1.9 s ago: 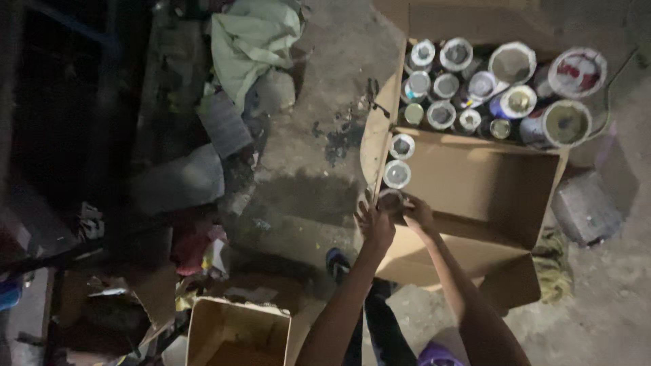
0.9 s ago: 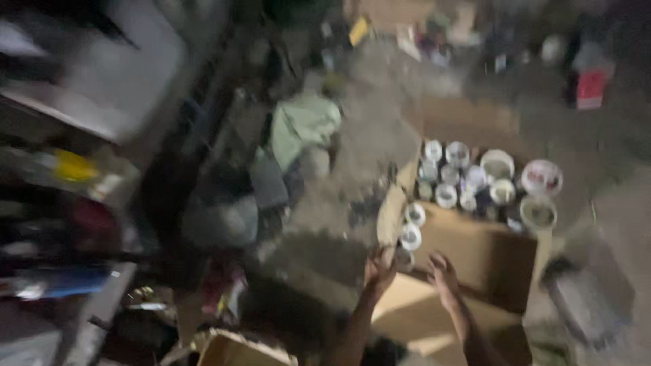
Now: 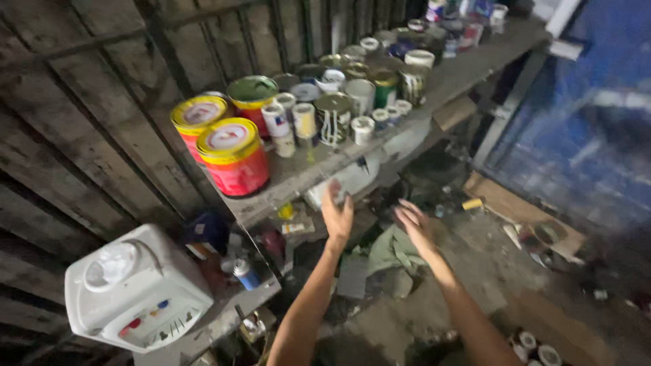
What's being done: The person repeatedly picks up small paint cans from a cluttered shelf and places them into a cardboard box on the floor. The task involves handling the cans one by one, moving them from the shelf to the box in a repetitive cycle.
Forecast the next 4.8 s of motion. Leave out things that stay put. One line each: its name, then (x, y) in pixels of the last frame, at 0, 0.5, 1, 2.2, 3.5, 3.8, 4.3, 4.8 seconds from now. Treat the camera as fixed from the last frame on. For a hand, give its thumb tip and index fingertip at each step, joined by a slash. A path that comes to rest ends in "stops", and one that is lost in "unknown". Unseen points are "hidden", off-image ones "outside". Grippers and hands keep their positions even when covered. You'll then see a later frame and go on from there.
small white can with blue label: (276, 120) (313, 134) (325, 127) outside outside outside outside outside
left hand: (348, 197)/(333, 182) (313, 140)/(303, 137) (322, 139)/(312, 134) outside outside outside outside (478, 312)/(487, 301)
right hand: (402, 212)/(399, 204) (322, 137)/(327, 127) (336, 136)/(339, 128) outside outside outside outside outside

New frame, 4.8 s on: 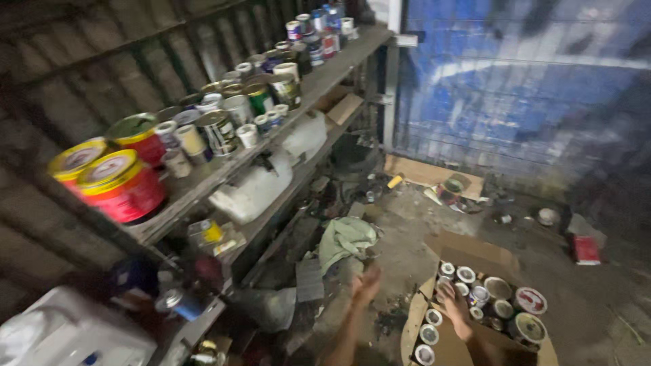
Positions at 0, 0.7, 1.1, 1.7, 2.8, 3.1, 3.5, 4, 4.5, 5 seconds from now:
small white can with pale yellow label: (189, 139) (189, 139) (189, 139) (180, 165) (520, 348) outside outside outside stops
left hand: (362, 266)/(368, 256) (195, 204)/(178, 195) (210, 188)/(191, 182) (205, 182)/(196, 177) (503, 345)/(502, 329) outside outside outside/(485, 357) (487, 362)/(487, 359) (487, 359)/(487, 353)
right hand: (437, 285)/(441, 272) (242, 211)/(241, 196) (220, 190)/(222, 174) (218, 193)/(222, 172) (524, 359)/(525, 349) outside outside outside (501, 361)/(497, 359) (501, 359)/(500, 355)

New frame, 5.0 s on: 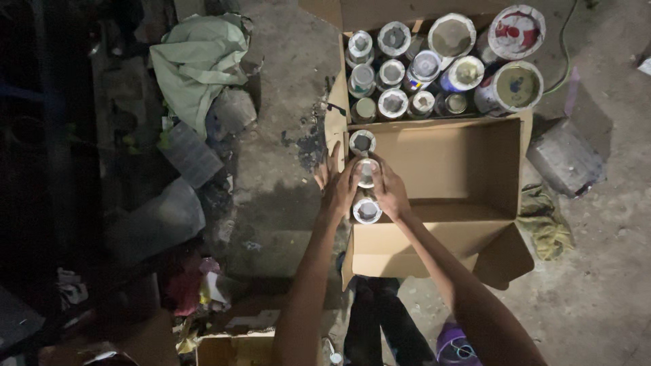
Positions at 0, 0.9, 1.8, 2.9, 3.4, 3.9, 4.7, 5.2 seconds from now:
small white can with pale yellow label: (367, 173) (356, 226) stops
left hand: (360, 169)/(358, 157) (296, 287)/(295, 267) outside outside unknown
right hand: (373, 167)/(371, 154) (401, 294)/(392, 265) outside outside unknown

